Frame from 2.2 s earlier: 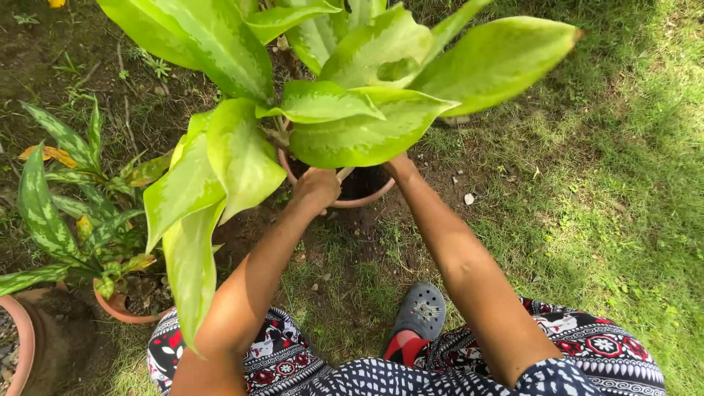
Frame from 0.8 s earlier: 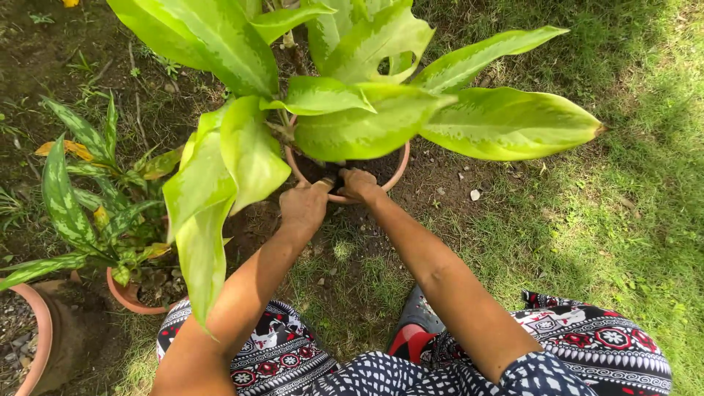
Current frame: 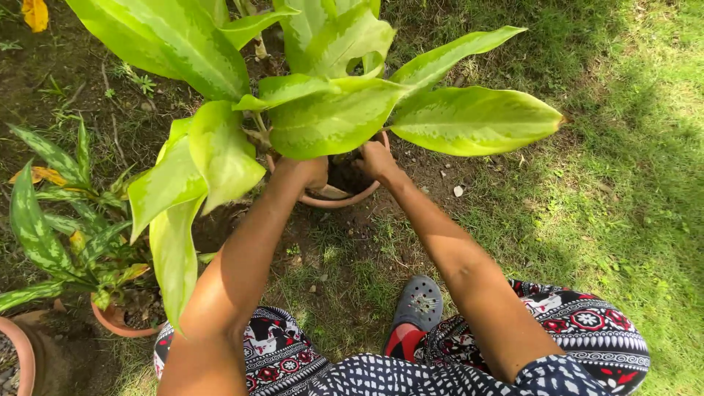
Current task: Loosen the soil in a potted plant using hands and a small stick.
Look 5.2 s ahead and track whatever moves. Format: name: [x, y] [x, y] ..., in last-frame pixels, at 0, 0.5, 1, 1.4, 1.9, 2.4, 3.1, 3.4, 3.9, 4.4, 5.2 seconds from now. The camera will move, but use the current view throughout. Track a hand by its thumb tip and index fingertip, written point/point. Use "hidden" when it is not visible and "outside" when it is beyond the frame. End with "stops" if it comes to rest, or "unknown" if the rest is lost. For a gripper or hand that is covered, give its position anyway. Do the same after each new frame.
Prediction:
small wooden stick: [331, 192] [345, 196] [344, 191] [333, 192] [319, 192] [305, 192] hidden hidden hidden hidden [334, 183]
left hand: [318, 180]/[321, 167] [336, 201]/[332, 204] [338, 203]/[337, 190] [334, 162]/[326, 156] [307, 176]/[302, 159] [298, 209]/[307, 194] [291, 194]/[287, 187] [310, 200]/[303, 194] [300, 193]/[295, 191] [336, 211]/[333, 204] [327, 194]/[322, 197]
right hand: [359, 163]/[355, 142] [342, 170]/[339, 139] [345, 158]/[337, 136] [354, 134]/[353, 114] [352, 153]/[351, 136] [337, 194]/[341, 165] [342, 178]/[348, 165] [334, 190]/[339, 181] [322, 201]/[319, 175] [335, 197]/[335, 188] [349, 159]/[354, 137]

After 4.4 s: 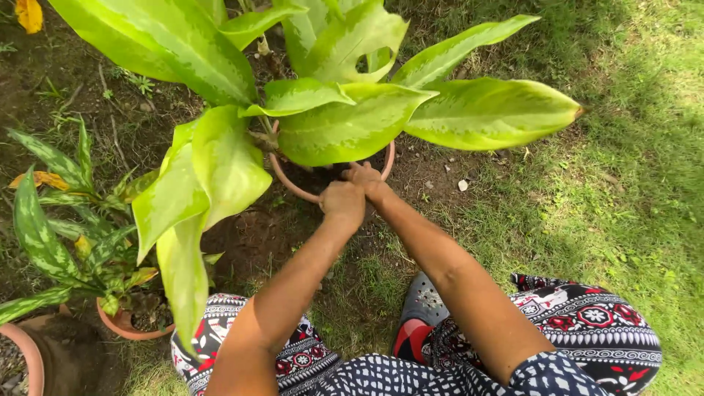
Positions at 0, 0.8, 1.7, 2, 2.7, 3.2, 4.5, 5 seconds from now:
small wooden stick: hidden [346, 171] [362, 181] [356, 180] [355, 181] [374, 171] [351, 180] [351, 182]
left hand: [348, 200]/[344, 193] [339, 182]/[333, 185] [354, 197]/[359, 191] [354, 190]/[348, 187] [338, 184]/[333, 193] [368, 180]/[365, 181] [344, 201]/[342, 196] [342, 200]/[341, 198]
right hand: [346, 186]/[345, 178] [360, 148]/[365, 126] [355, 162]/[355, 138] [355, 154]/[355, 141] [349, 130]/[346, 113] [353, 131]/[350, 115] [359, 148]/[355, 140] [356, 159]/[359, 152]

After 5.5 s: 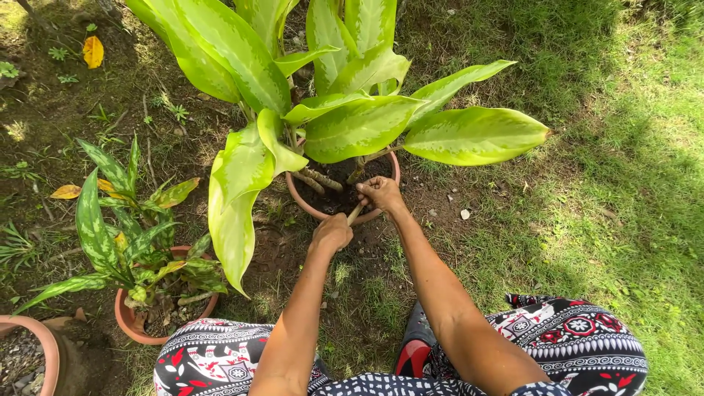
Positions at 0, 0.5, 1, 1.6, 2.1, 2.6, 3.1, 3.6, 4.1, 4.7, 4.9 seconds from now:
small wooden stick: [355, 212] [354, 216] [348, 197] [341, 192] [335, 187] [352, 206] [351, 196] [332, 204] [341, 208] [339, 187] [336, 187]
left hand: [344, 234]/[342, 231] [338, 234]/[338, 229] [341, 201]/[332, 201] [340, 211]/[332, 212] [321, 195]/[322, 199] [342, 210]/[339, 211] [347, 210]/[346, 208] [327, 173]/[325, 164] [334, 215]/[337, 214] [324, 192]/[324, 185] [327, 165]/[322, 142]
right hand: [359, 186]/[363, 187] [363, 175]/[365, 178] [442, 184]/[437, 178] [344, 202]/[360, 172] [349, 156]/[350, 147] [347, 185]/[346, 166] [348, 164]/[351, 150] [352, 180]/[351, 160] [342, 202]/[348, 175] [355, 156]/[356, 147] [352, 160]/[353, 150]

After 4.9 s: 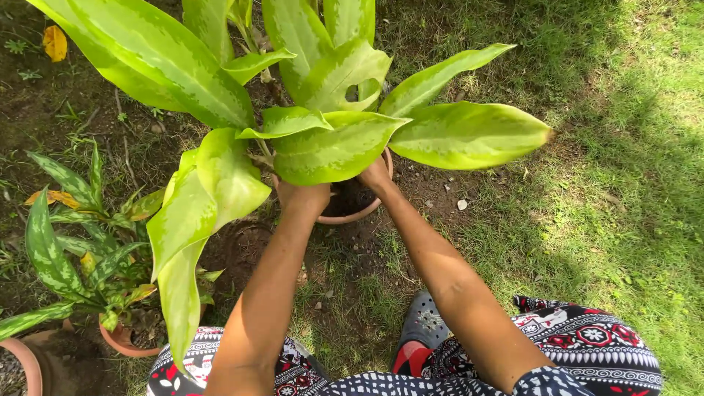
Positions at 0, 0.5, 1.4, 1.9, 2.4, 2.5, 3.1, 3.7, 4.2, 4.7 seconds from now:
small wooden stick: [332, 195] [336, 196] [342, 199] [351, 214] [337, 195] [334, 196] [350, 203] [334, 201] [340, 204] [346, 206]
left hand: [321, 171]/[313, 144] [319, 221]/[306, 202] [324, 181]/[324, 159] [345, 223]/[347, 226] [331, 197]/[329, 195] [333, 198]/[327, 189] [347, 190]/[350, 187] [332, 208]/[329, 199] [342, 180]/[330, 163] [343, 221]/[347, 213]
right hand: [348, 156]/[349, 144] [338, 202]/[341, 171] [351, 161]/[351, 145] [351, 200]/[343, 173] [348, 157]/[351, 143] [354, 152]/[359, 138] [346, 182]/[342, 164] [351, 160]/[353, 144] [345, 177]/[345, 159] [344, 179]/[342, 167]

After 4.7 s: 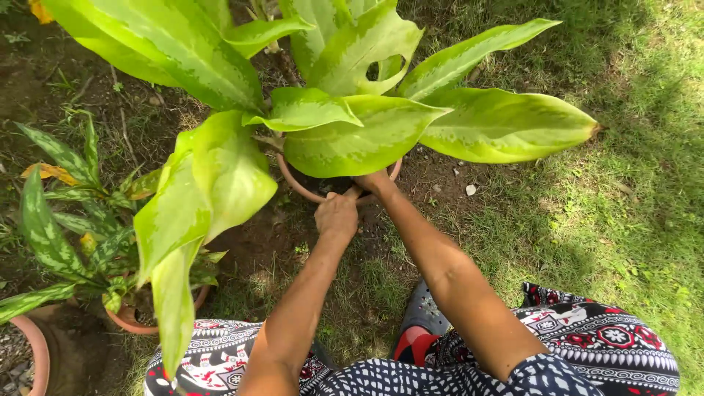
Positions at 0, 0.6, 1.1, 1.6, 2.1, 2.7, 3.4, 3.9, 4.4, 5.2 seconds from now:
small wooden stick: [352, 192] [345, 185] [358, 196] [354, 192] [351, 194] [353, 194] [356, 193] [352, 200] [346, 195] [340, 203]
left hand: [349, 208]/[353, 200] [329, 197]/[330, 174] [347, 187]/[343, 179] [355, 204]/[352, 199] [351, 173]/[352, 155] [366, 197]/[362, 195] [365, 172]/[356, 148] [350, 215]/[352, 205] [331, 192]/[331, 173] [334, 217]/[332, 213]
right hand: [350, 163]/[348, 151] [357, 139]/[359, 126] [348, 167]/[345, 148] [349, 157]/[345, 138] [352, 149]/[355, 131] [351, 148]/[353, 129] [351, 151]/[352, 132] [346, 166]/[348, 147] [353, 141]/[353, 131] [344, 190]/[344, 164]

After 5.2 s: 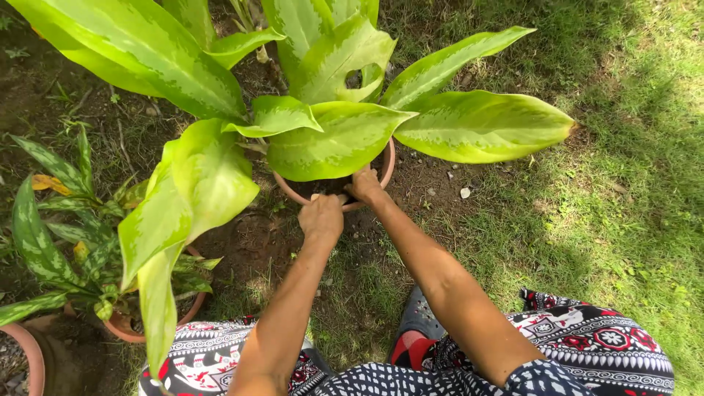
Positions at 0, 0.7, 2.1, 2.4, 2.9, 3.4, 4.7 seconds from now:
small wooden stick: [341, 199] [338, 183] [338, 195] [345, 192] [355, 187] [340, 197] [349, 187]
left hand: [336, 212]/[333, 208] [323, 173]/[324, 157] [320, 185]/[322, 174] [359, 179]/[350, 162] [353, 202]/[347, 189] [335, 182]/[331, 175] [341, 184]/[341, 174]
right hand: [346, 187]/[346, 162] [358, 152]/[357, 151] [352, 165]/[354, 140] [348, 165]/[354, 137] [347, 147]/[346, 132] [345, 171]/[347, 156] [352, 158]/[358, 150]

